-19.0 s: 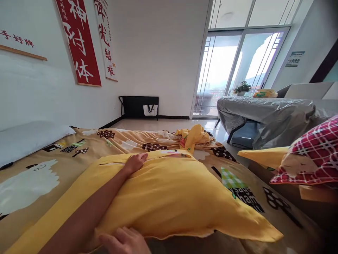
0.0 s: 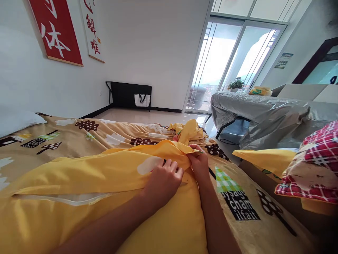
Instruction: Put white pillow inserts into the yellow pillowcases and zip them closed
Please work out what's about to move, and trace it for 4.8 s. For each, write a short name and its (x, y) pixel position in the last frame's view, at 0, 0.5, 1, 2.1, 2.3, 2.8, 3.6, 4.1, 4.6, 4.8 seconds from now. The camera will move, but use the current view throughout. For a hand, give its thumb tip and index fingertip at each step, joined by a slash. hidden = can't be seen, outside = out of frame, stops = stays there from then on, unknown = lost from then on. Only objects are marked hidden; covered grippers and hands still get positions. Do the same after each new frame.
pillow in yellow rabbit-print pillowcase: (111, 200) (115, 190) (150, 196) (169, 194) (172, 194) (180, 197) (180, 195) (174, 194) (163, 186) (160, 181)
left hand: (176, 174)/(176, 175) (182, 202)/(184, 199) (188, 152)/(191, 151) (212, 130)/(200, 133) (216, 132)/(205, 135) (227, 141)/(216, 140) (212, 142)/(195, 147) (218, 148)/(211, 148) (190, 115)/(180, 116) (183, 109)/(173, 108)
right hand: (184, 151)/(187, 149) (185, 149)/(187, 147) (192, 146)/(192, 147) (210, 156)/(219, 167) (214, 152)/(216, 162) (212, 144)/(205, 146) (219, 148)/(214, 149) (216, 149)/(214, 144) (192, 151)/(194, 158) (193, 155)/(203, 167)

